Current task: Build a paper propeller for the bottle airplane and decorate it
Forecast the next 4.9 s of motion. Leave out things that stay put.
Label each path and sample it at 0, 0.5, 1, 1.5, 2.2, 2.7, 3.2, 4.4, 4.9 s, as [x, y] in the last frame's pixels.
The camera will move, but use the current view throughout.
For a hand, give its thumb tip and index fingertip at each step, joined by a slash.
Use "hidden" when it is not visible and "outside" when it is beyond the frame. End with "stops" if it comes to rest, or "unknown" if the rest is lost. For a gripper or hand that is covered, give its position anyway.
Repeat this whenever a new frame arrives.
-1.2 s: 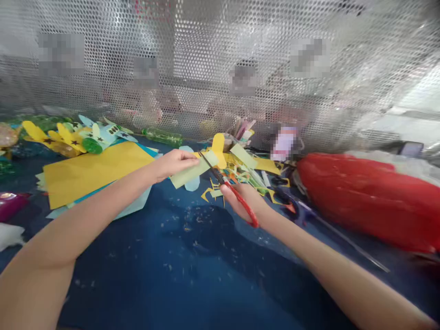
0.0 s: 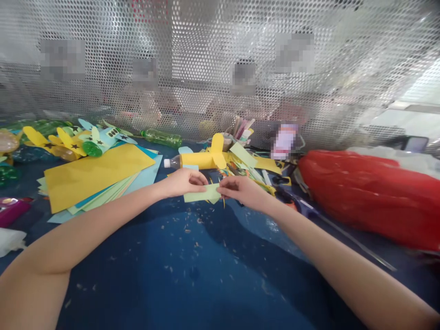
light green paper strip: [203, 192] [217, 160] [202, 160] [204, 164] [203, 166] [203, 165] [229, 156] [245, 152] [245, 152]
yellow bottle airplane with blue wings: [197, 160] [198, 161] [201, 168] [203, 170] [203, 170] [202, 170] [194, 152] [197, 157] [205, 159]
dark blue hot glue gun: [300, 204] [300, 204] [300, 204] [300, 204] [300, 204] [300, 204] [300, 204] [313, 208] [296, 173]
left hand: [206, 190]/[207, 187] [185, 169]/[181, 155] [188, 181]/[187, 154] [188, 181]/[193, 165] [188, 181]/[193, 166] [188, 180]/[192, 164] [182, 168]/[172, 150] [185, 169]/[179, 155] [189, 177]/[186, 155]
right hand: [215, 191]/[219, 192] [230, 157]/[232, 157] [215, 154]/[214, 155] [216, 158]/[214, 158] [215, 161]/[211, 159] [210, 167]/[210, 161] [232, 165]/[232, 168] [308, 208]/[307, 218] [275, 183]/[271, 178]

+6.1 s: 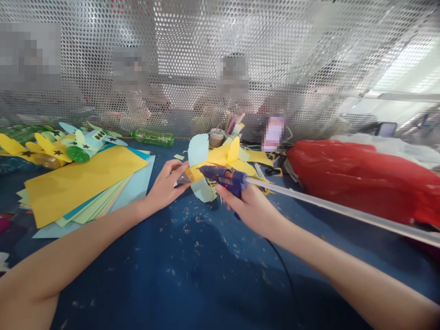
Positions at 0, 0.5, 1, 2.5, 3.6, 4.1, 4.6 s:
yellow bottle airplane with blue wings: [203, 168] [203, 168] [204, 168] [204, 169] [206, 168] [198, 159] [189, 162]
dark blue hot glue gun: [228, 178] [231, 177] [246, 172] [241, 178] [255, 174] [299, 184] [287, 192]
left hand: [188, 181]/[192, 164] [188, 182]/[193, 165] [188, 182]/[193, 164] [188, 182]/[193, 164] [188, 182]/[192, 164] [184, 177]/[181, 158] [175, 176]/[171, 161]
right hand: [215, 185]/[213, 183] [216, 184]/[211, 175] [229, 176]/[224, 176] [226, 183]/[222, 175] [237, 177]/[239, 191] [296, 174]/[287, 194] [277, 185]/[304, 201]

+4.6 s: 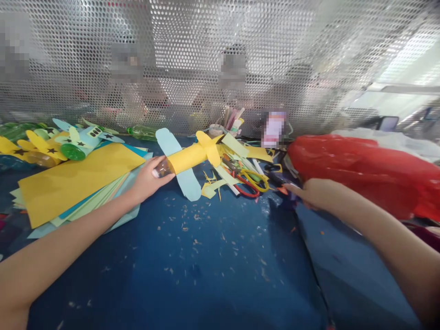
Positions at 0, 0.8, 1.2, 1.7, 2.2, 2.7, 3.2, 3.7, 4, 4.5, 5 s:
light green paper strip: [235, 146] [243, 148] [202, 168] [199, 169] [199, 170] [199, 169] [198, 170] [198, 169] [195, 170] stops
yellow bottle airplane with blue wings: [187, 159] [195, 167] [201, 172] [199, 173] [199, 174] [199, 174] [199, 174] [198, 172] stops
left hand: [173, 174]/[168, 158] [176, 182]/[175, 161] [178, 185]/[178, 163] [178, 186]/[178, 167] [178, 185]/[183, 170] [178, 185]/[183, 172] [178, 185]/[183, 174] [178, 185]/[182, 172] [178, 186]/[182, 172] [180, 169]/[181, 168] [183, 175]/[184, 168]
right hand: [277, 181]/[304, 197] [250, 146]/[244, 145] [210, 158]/[212, 158] [204, 160]/[206, 160] [204, 160]/[206, 162] [206, 162]/[205, 162] [206, 162]/[204, 162] [207, 166]/[203, 165] [205, 168]/[200, 166] [204, 167]/[197, 165] [198, 171]/[198, 164]

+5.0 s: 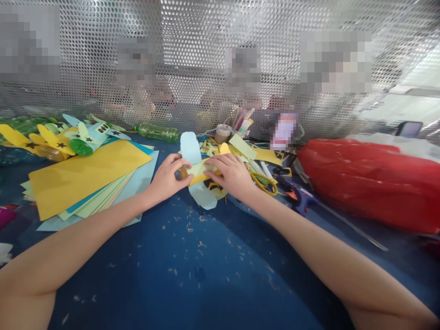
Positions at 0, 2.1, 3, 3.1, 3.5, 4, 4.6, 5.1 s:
light green paper strip: [200, 170] [194, 156] stops
yellow bottle airplane with blue wings: [202, 172] [197, 163] stops
dark blue hot glue gun: [300, 194] [270, 171] [213, 173] [212, 173] [210, 173] [215, 169] [212, 171] [222, 163]
left hand: [190, 175]/[190, 167] [188, 175]/[188, 157] stops
right hand: [205, 171]/[205, 164] [257, 184]/[256, 183] [204, 176]/[211, 195] [203, 176]/[210, 196] [200, 176]/[208, 196] [204, 172]/[213, 192] [203, 174]/[213, 193] [210, 167]/[221, 184]

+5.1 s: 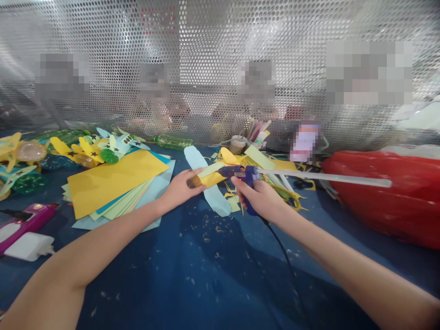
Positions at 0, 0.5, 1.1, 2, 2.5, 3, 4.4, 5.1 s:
light green paper strip: [211, 169] [211, 169] [211, 169] [213, 166] [212, 167] [217, 171] [218, 172] [219, 175]
dark blue hot glue gun: [243, 175] [248, 171] [260, 168] [331, 203] [352, 215] [336, 220] stops
left hand: [205, 186]/[204, 168] [205, 185]/[204, 170] [205, 184]/[204, 168] [204, 183]/[204, 174] [204, 183]/[204, 174] [206, 186]/[207, 177] [208, 189]/[205, 180] [208, 190]/[203, 177]
right hand: [228, 177]/[239, 196] [235, 172]/[244, 192] [243, 168]/[248, 189] [333, 191]/[326, 210] [347, 203]/[349, 232] unknown

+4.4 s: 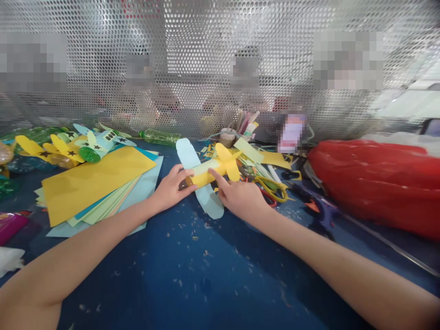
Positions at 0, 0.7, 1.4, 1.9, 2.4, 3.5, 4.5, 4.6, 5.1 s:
yellow bottle airplane with blue wings: [208, 172] [209, 174] [207, 175] [202, 171] [205, 170] [193, 154] [194, 157] stops
left hand: [196, 186]/[193, 176] [196, 187]/[190, 173] [194, 182]/[185, 170] [169, 158]/[173, 165] [191, 180]/[182, 164] [178, 164]/[169, 156] stops
right hand: [222, 188]/[211, 168] [216, 194]/[200, 177] [213, 193]/[205, 181] [210, 197]/[211, 197] [208, 200]/[213, 202] [240, 169]/[244, 168] [268, 149]/[261, 145] [266, 152]/[258, 147] [267, 156]/[256, 154]

